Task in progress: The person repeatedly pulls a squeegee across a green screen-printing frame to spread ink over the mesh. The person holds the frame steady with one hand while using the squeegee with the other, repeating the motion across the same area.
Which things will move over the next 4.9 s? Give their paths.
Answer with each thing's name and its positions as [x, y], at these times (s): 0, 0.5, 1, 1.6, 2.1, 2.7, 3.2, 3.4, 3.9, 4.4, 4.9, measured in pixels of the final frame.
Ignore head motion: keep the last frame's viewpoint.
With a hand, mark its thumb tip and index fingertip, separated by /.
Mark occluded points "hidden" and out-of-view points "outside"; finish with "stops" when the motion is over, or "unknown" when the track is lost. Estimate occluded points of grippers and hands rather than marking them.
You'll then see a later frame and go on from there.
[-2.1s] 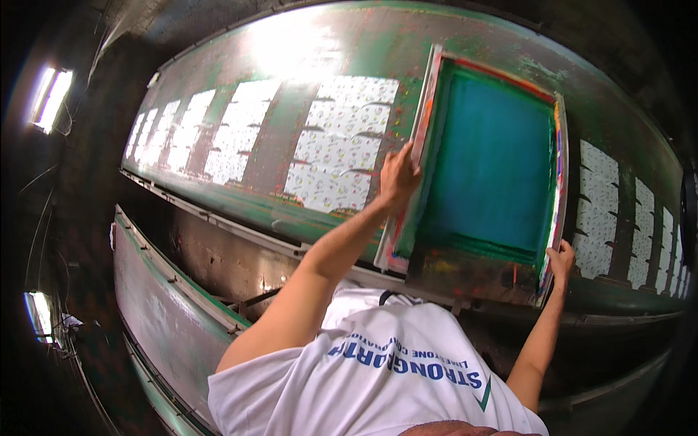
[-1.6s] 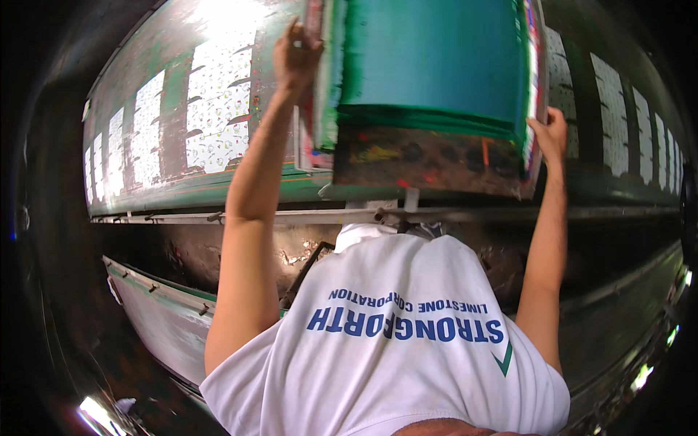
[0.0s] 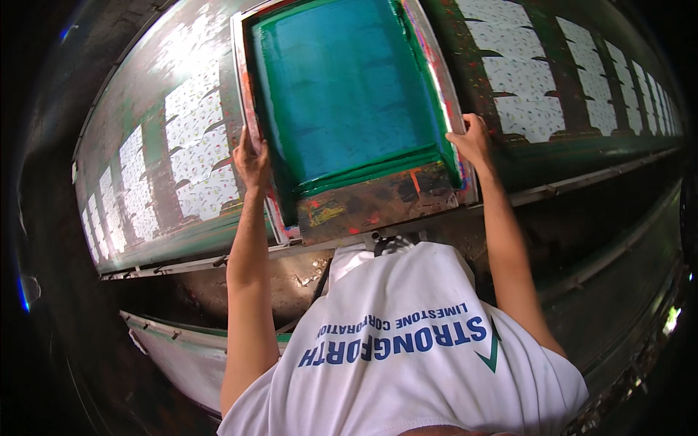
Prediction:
green mesh screen-printing frame: [345, 107] [349, 103] [346, 100] [344, 101] [340, 97] [343, 92] [340, 92] [343, 93] [343, 104] [343, 110] [346, 97]
paint-stained wooden squeegee: [377, 202] [370, 204] [372, 190] [377, 179] [354, 100] [333, 25] [321, 1] [329, 19] [374, 163] [381, 182] [377, 204]
left hand: [263, 143]/[245, 127] [260, 136]/[254, 130] [263, 135]/[257, 121] [274, 135]/[271, 116] [268, 146]/[266, 124] [263, 160]/[263, 131] [267, 154]/[265, 131] [266, 153]/[264, 129] [268, 139]/[267, 121] [277, 131]/[266, 117] [273, 137]/[261, 122]
right hand: [446, 132]/[462, 114] [416, 214]/[428, 211] [407, 193]/[386, 177] [403, 182]/[382, 167] [367, 102]/[354, 92] [345, 23]/[333, 22] outside [344, 13]/[338, 14] [389, 159]/[374, 152] [401, 178]/[383, 168] [403, 218]/[378, 196]

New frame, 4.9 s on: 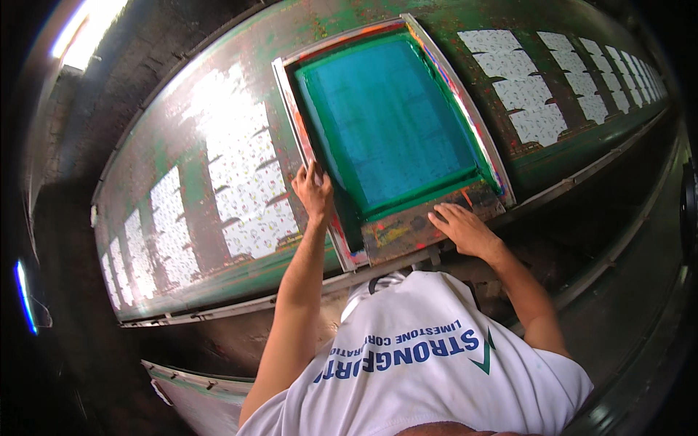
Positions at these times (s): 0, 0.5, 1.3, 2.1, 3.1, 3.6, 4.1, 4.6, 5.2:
green mesh screen-printing frame: [388, 133] [389, 134] [275, 175] [269, 196] [271, 189] [263, 184] [260, 183] [255, 179] [256, 175]
paint-stained wooden squeegee: [432, 222] [433, 225] [304, 248] [297, 267] [286, 266] [288, 255] [287, 239] [254, 132] [239, 92]
left hand: [324, 174]/[311, 160] [325, 179]/[308, 163] [213, 188]/[189, 178] [210, 214]/[191, 206] [214, 216]/[208, 206] [216, 212]/[212, 202] [217, 213]/[212, 203] [213, 220]/[209, 210] [215, 223]/[208, 212]
right hand: [456, 232]/[433, 215] [487, 161]/[493, 143] [386, 165]/[394, 145] [364, 188]/[374, 168] [303, 276]/[285, 263] [301, 253]/[284, 243] [302, 240]/[282, 228] [259, 128]/[254, 128] [246, 86]/[243, 83]

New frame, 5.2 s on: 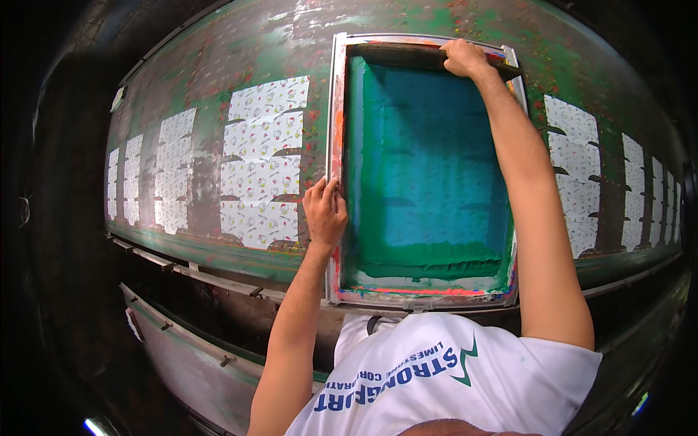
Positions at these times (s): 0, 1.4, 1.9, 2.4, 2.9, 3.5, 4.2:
green mesh screen-printing frame: [428, 169] [425, 181] [427, 175] [425, 180] [340, 175] [259, 179] [260, 188]
paint-stained wooden squeegee: [434, 57] [434, 281] [425, 293] [426, 286] [345, 268] [273, 267] [272, 275]
left hand: [337, 195]/[335, 178] [347, 180]/[341, 164] [343, 184]/[334, 165] [342, 186]/[332, 161] [249, 160]/[239, 139] [206, 177]/[197, 162] [211, 188]/[203, 176]
right hand: [451, 59]/[441, 51] [451, 281]/[441, 270] [445, 303]/[449, 272] [508, 240]/[522, 226] [455, 224]/[470, 212] [347, 217]/[377, 222] [357, 227]/[374, 242]

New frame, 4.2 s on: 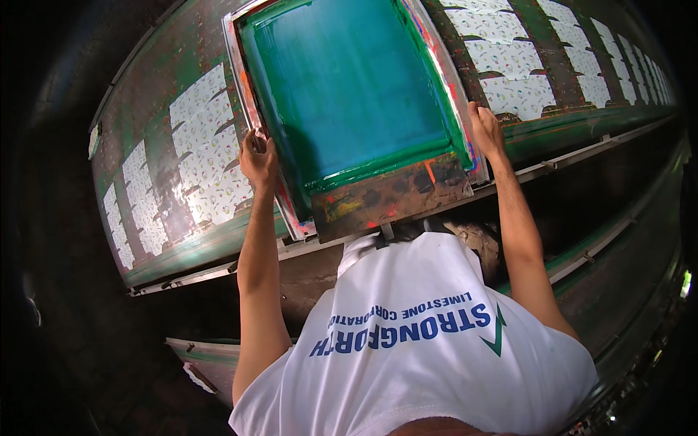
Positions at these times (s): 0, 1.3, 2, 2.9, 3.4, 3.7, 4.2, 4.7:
paint-stained wooden squeegee: [390, 197] [385, 198] [393, 182] [339, 41] [330, 29] [320, 12] outside [326, 0]
left hand: [269, 141]/[253, 131] [273, 138]/[256, 129] [272, 128]/[262, 121] [272, 139]/[265, 127] stops
right hand: [470, 102]/[476, 123] [417, 194]/[418, 180] [416, 180]/[394, 168] [344, 42]/[338, 39] [337, 29]/[325, 27] [327, 10]/[316, 10] outside [328, 0]/outside

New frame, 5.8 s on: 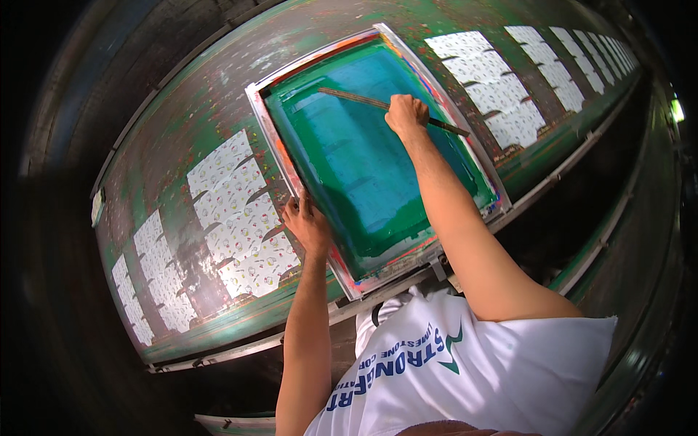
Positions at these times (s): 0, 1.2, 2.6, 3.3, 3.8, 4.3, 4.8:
paint-stained wooden squeegee: [395, 109] [406, 176] [388, 178] [426, 216] [432, 242] [434, 242] [424, 246]
left hand: [308, 205]/[304, 189] [311, 205]/[304, 189] [303, 214]/[302, 191] [312, 195]/[303, 184] [313, 199]/[298, 187] [310, 202]/[292, 194] [304, 198]/[271, 186]
right hand: [396, 111]/[398, 111] [419, 174]/[406, 173] [399, 171]/[391, 173] [440, 209]/[426, 206] [448, 243]/[430, 233] [474, 160]/[482, 146] [475, 159]/[477, 147]

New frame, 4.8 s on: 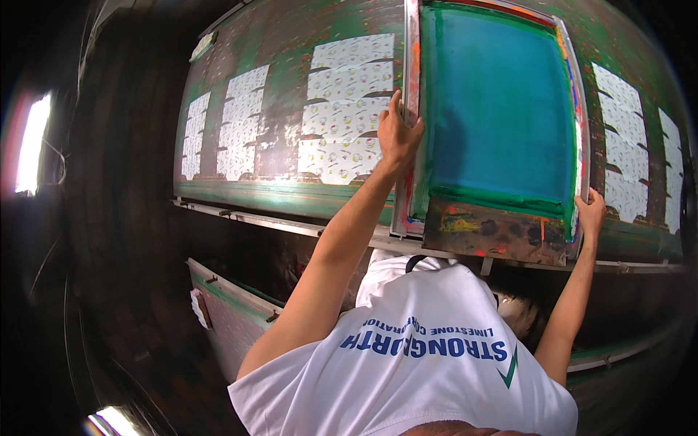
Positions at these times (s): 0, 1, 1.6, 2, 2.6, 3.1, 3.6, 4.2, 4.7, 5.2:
green mesh screen-printing frame: [496, 122] [342, 124] [350, 129] [357, 131] [349, 130] [344, 129] [344, 128] [347, 116] [347, 123] [349, 128]
paint-stained wooden squeegee: [495, 234] [329, 207] [339, 213] [322, 210] [329, 198] [331, 197] [344, 145] [358, 30] [354, 39] [344, 148]
left hand: [421, 122]/[397, 94] [283, 123]/[269, 110] [288, 134]/[277, 123] [288, 138]/[283, 128] [288, 132]/[285, 125] [294, 133]/[290, 121] [293, 136]/[289, 124] [284, 139]/[283, 129] [284, 138]/[283, 128] [292, 134]/[289, 123]
right hand: [578, 196]/[585, 187] [437, 159]/[455, 152] [434, 174]/[458, 164] [357, 207]/[371, 212] [348, 204]/[343, 187] [357, 207]/[347, 189] [365, 152]/[357, 136] [371, 27]/[372, 23] [368, 40]/[373, 36] [364, 151]/[359, 148]

